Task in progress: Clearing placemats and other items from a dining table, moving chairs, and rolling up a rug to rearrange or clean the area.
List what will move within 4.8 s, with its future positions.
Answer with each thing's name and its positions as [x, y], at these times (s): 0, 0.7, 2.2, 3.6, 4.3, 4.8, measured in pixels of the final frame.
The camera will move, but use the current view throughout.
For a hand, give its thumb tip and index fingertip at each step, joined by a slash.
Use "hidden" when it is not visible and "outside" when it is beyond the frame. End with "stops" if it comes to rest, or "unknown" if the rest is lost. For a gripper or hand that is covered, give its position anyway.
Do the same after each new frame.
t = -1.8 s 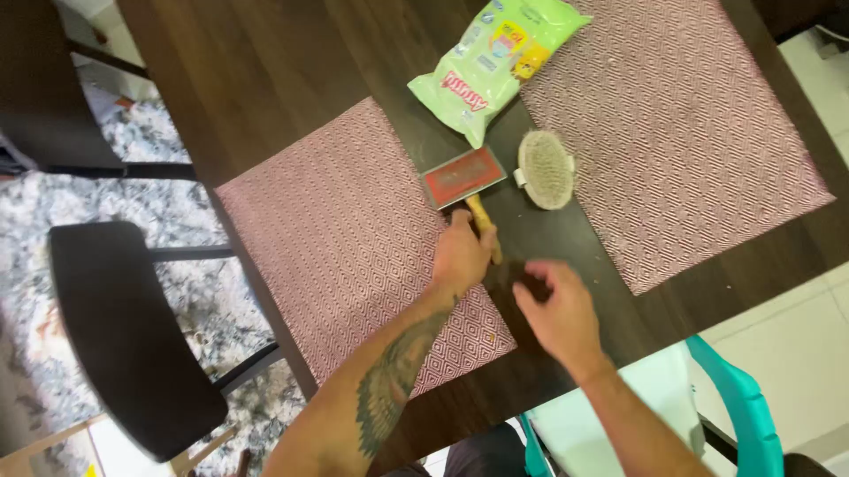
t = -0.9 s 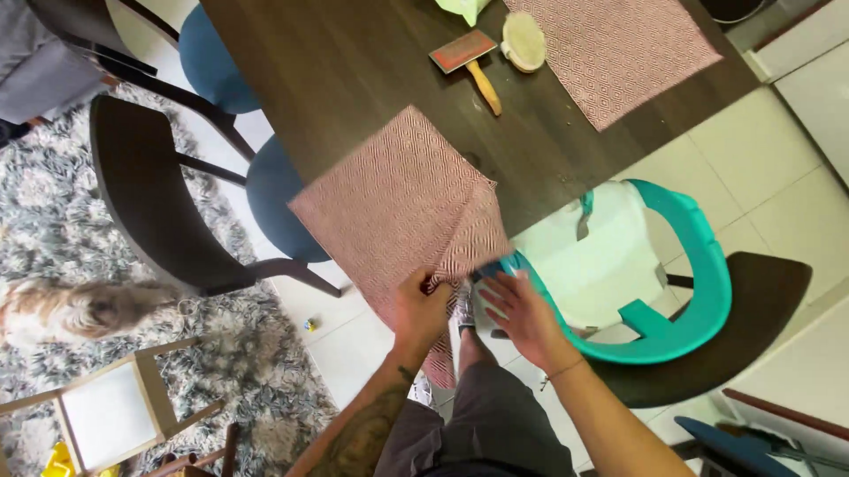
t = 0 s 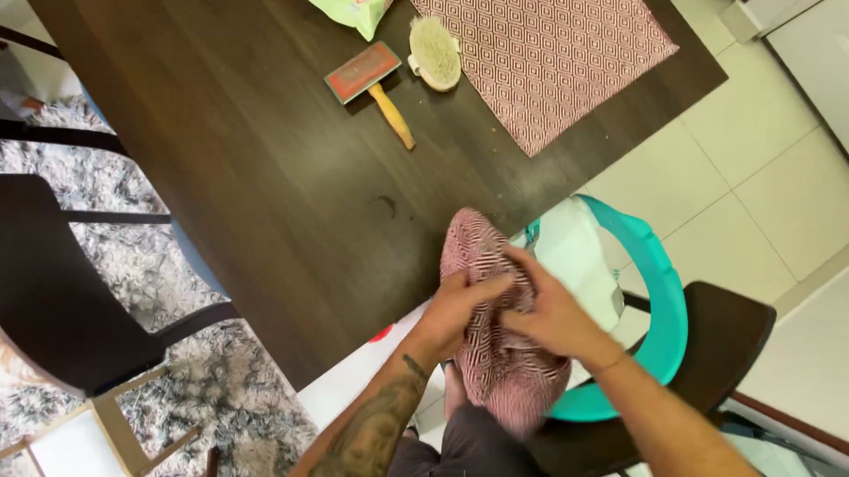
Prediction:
red and white patterned placemat: [499, 325] [515, 185] [568, 186] [502, 242] [407, 286] [367, 343]
left hand: [502, 280]/[508, 273] [370, 306]/[366, 301] [577, 255]/[558, 240] [469, 298]/[448, 292] [313, 395]/[291, 378] [317, 395]/[300, 380]
right hand: [503, 321]/[505, 249] [504, 220]/[499, 162] [542, 188]/[529, 172] [505, 242]/[474, 240] [364, 269]/[340, 253] [346, 355]/[320, 357]

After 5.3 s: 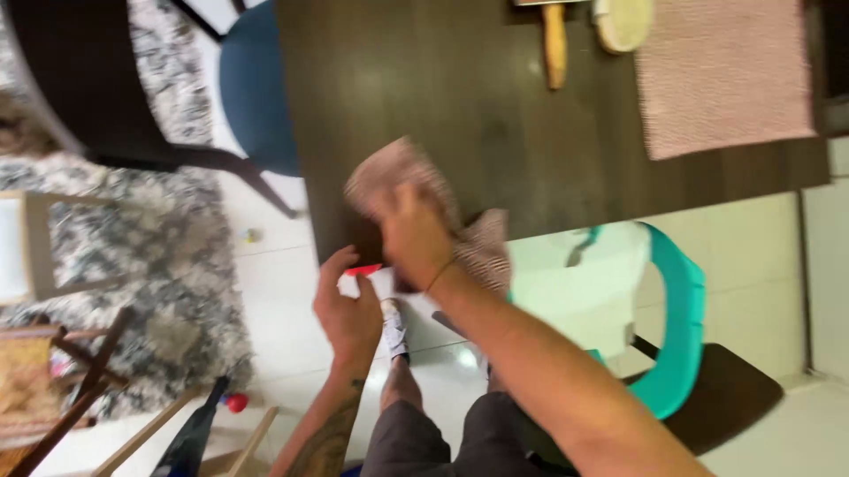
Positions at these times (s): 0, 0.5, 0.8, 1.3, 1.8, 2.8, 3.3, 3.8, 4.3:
red and white patterned placemat: [431, 219] [704, 220] [724, 300] [688, 140] [692, 189] outside outside outside outside
red and white patterned placemat: [727, 73] [727, 73] [727, 73] [671, 33] [703, 134] outside outside outside hidden
left hand: [364, 280]/[359, 260] [543, 269]/[524, 247] [671, 292]/[631, 244] [586, 201]/[567, 146] [581, 212]/[555, 154] outside/[706, 457] outside outside outside
right hand: [390, 220]/[386, 198] [672, 210]/[661, 184] [656, 253]/[629, 235] [708, 132]/[696, 138] [747, 252]/[742, 263] outside outside outside unknown

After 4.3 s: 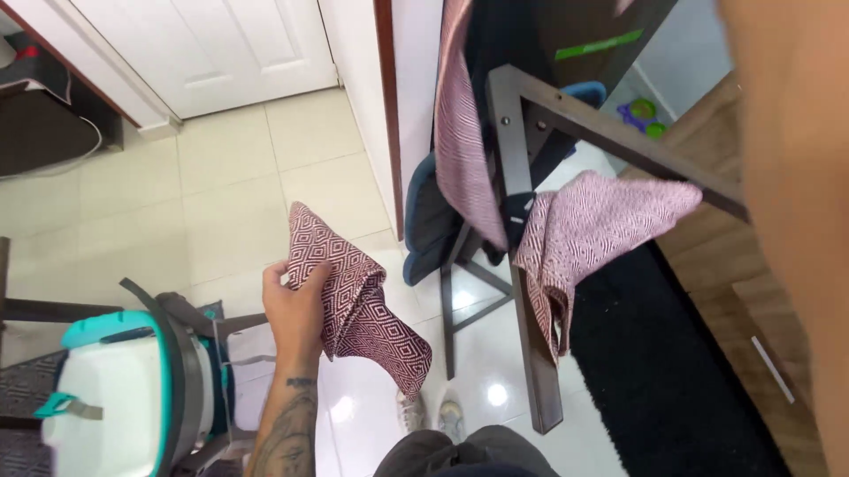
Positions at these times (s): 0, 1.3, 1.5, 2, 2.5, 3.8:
red and white patterned placemat: [352, 298] [250, 248] [250, 268] [331, 146] outside [272, 243]
left hand: [326, 264]/[301, 258] [191, 319]/[156, 305] [228, 304]/[183, 280] [88, 224]/[52, 207] [165, 45]/[133, 23] [126, 430]/[124, 418]

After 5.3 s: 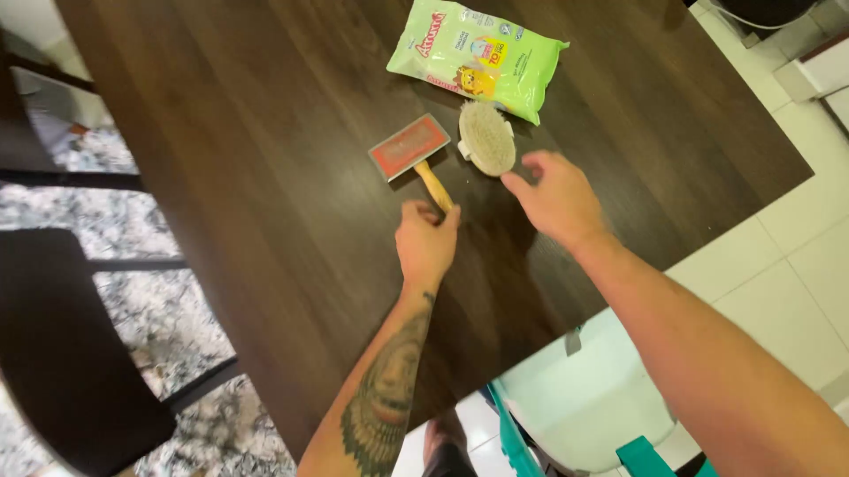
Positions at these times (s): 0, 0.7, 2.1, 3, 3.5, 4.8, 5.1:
red slicker brush with wooden handle: [415, 156] outside stops
oval cream bristle brush: [487, 138] [560, 450] stops
green pack of baby wipes: [478, 58] [494, 42] outside outside outside outside outside
left hand: [457, 211]/[430, 212] [458, 209]/[437, 217] outside outside outside outside outside
right hand: [507, 182]/[528, 165] [537, 95]/[566, 101] outside outside unknown

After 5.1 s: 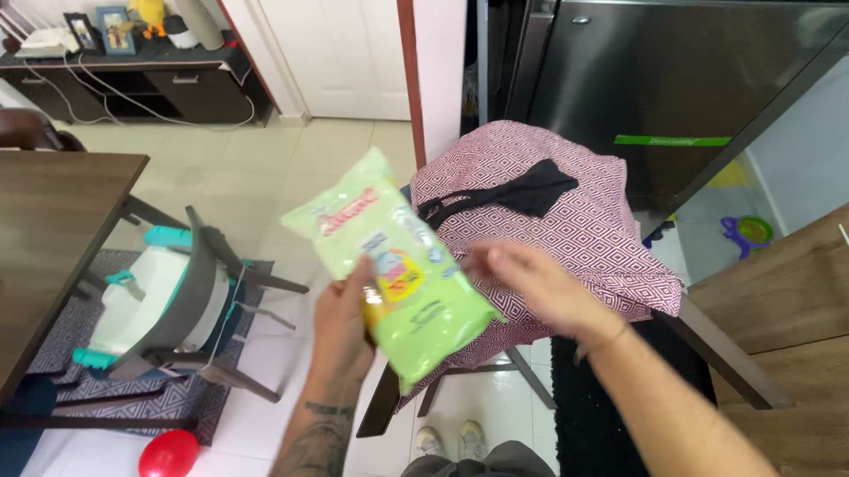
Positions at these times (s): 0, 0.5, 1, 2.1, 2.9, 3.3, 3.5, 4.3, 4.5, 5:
green pack of baby wipes: [391, 268] [548, 252] [516, 200] hidden hidden hidden hidden hidden hidden hidden
dining chair with teal and white booster seat: [153, 302] [153, 302] [153, 302] [153, 302] [153, 302] [153, 302] [153, 302] [200, 234] [186, 254] [203, 269]
left hand: [358, 262]/[374, 261] [520, 296]/[508, 276] [512, 322]/[497, 313] [231, 322]/[234, 323] [257, 283]/[257, 284] [276, 301]/[271, 300] [276, 294]/[271, 297] [183, 325]/[209, 321] [185, 315]/[205, 315] [199, 310]/[207, 307]
right hand: [493, 252]/[479, 244] [574, 282]/[559, 256] [529, 225]/[520, 223] [185, 303]/[172, 285] [275, 267]/[276, 272] [266, 273]/[263, 274] [270, 275]/[267, 276] [251, 197]/[251, 205] [232, 214]/[245, 206] [250, 214]/[256, 216]

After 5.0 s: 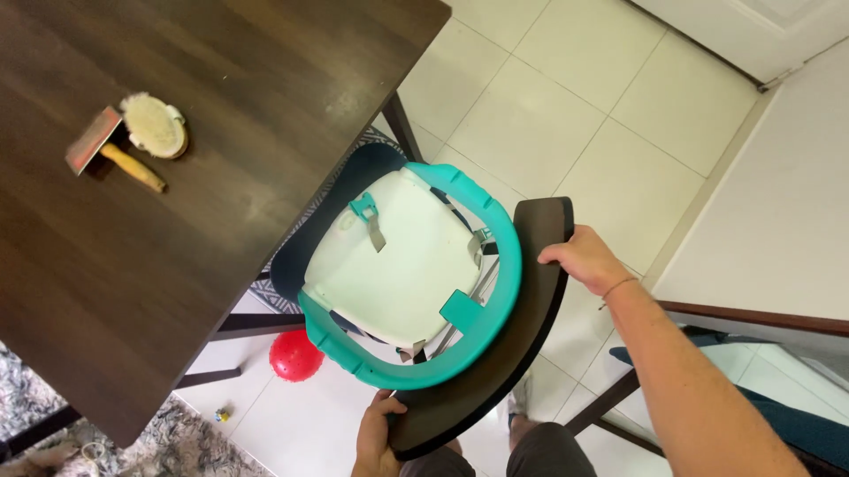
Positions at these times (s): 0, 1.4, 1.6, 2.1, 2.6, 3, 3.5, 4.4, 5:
dining chair with teal and white booster seat: [405, 272] [803, 146] [821, 140] [790, 104] stops
dark wooden chair with blue seat: hidden [365, 10] [365, 10] [365, 10] [365, 10] [365, 10] [365, 10] outside outside
left hand: [401, 405]/[404, 375] outside outside [837, 11]/[810, 38] [670, 2]/[656, 10] outside outside outside outside
right hand: [545, 253]/[547, 251] outside outside outside outside outside outside outside outside

